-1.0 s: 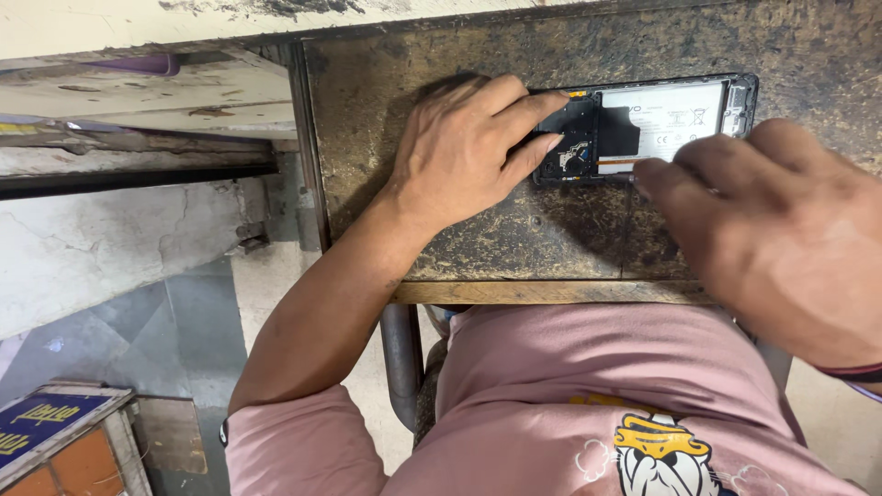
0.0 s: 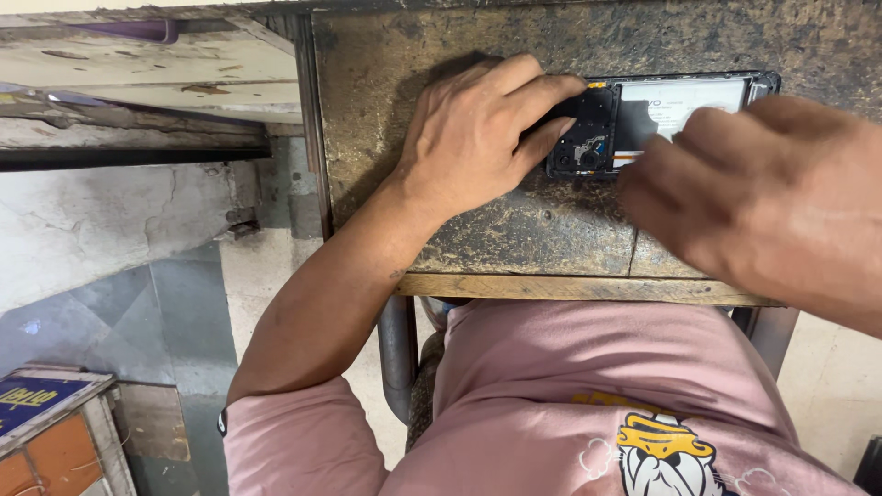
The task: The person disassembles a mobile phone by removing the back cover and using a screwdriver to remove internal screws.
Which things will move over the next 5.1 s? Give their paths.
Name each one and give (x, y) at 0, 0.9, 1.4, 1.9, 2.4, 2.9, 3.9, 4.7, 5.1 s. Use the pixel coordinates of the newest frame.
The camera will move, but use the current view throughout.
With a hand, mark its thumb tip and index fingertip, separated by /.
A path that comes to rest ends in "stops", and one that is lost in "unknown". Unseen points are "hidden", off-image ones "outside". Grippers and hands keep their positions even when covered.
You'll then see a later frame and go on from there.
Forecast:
opened phone with exposed battery: (659, 125) (658, 125) (654, 124) (636, 114) (622, 119) (634, 115) (639, 127) (645, 142) (647, 147)
thin metal repair tool: hidden hidden (697, 154) (784, 120) (838, 103) (828, 91) hidden hidden hidden
left hand: (568, 123)/(572, 84) (583, 181)/(589, 140) (588, 182)/(589, 154) (596, 161)/(591, 160) (598, 160)/(585, 156) outside (575, 195)/(579, 44) (568, 204)/(593, 61) (571, 201)/(592, 66)
right hand: (687, 198)/(677, 162) (699, 190)/(656, 148) (736, 190)/(673, 153) (788, 125)/(791, 105) (820, 116)/(838, 91) (815, 103)/(825, 101) (751, 146)/(802, 80) (705, 197)/(765, 95) (709, 197)/(794, 97)

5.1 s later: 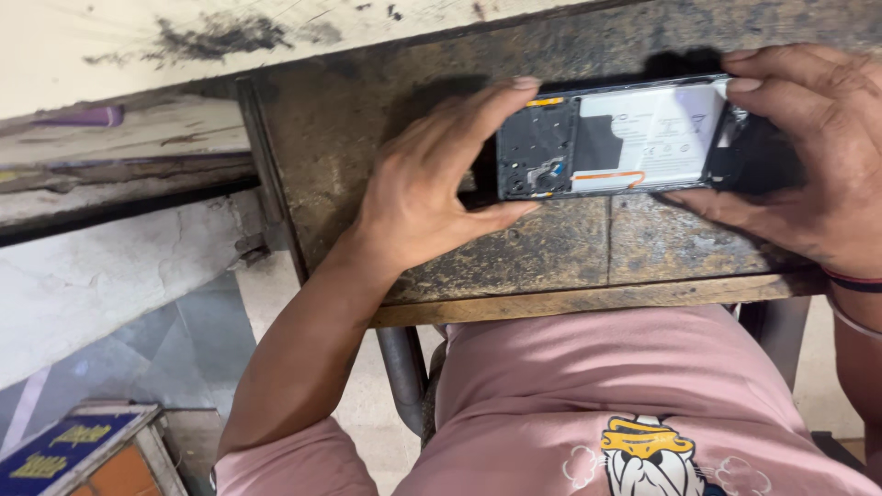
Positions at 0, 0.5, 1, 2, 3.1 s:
opened phone with exposed battery: (620, 139) (588, 163) (572, 157) (587, 135) (578, 148)
left hand: (537, 213)/(522, 89) (520, 219)/(496, 93) (512, 215)/(495, 98) (520, 213)/(488, 106) (525, 226)/(486, 112)
right hand: (677, 192)/(740, 90) (692, 209)/(789, 94) (671, 210)/(730, 97) (735, 167)/(746, 117) (744, 189)/(743, 127)

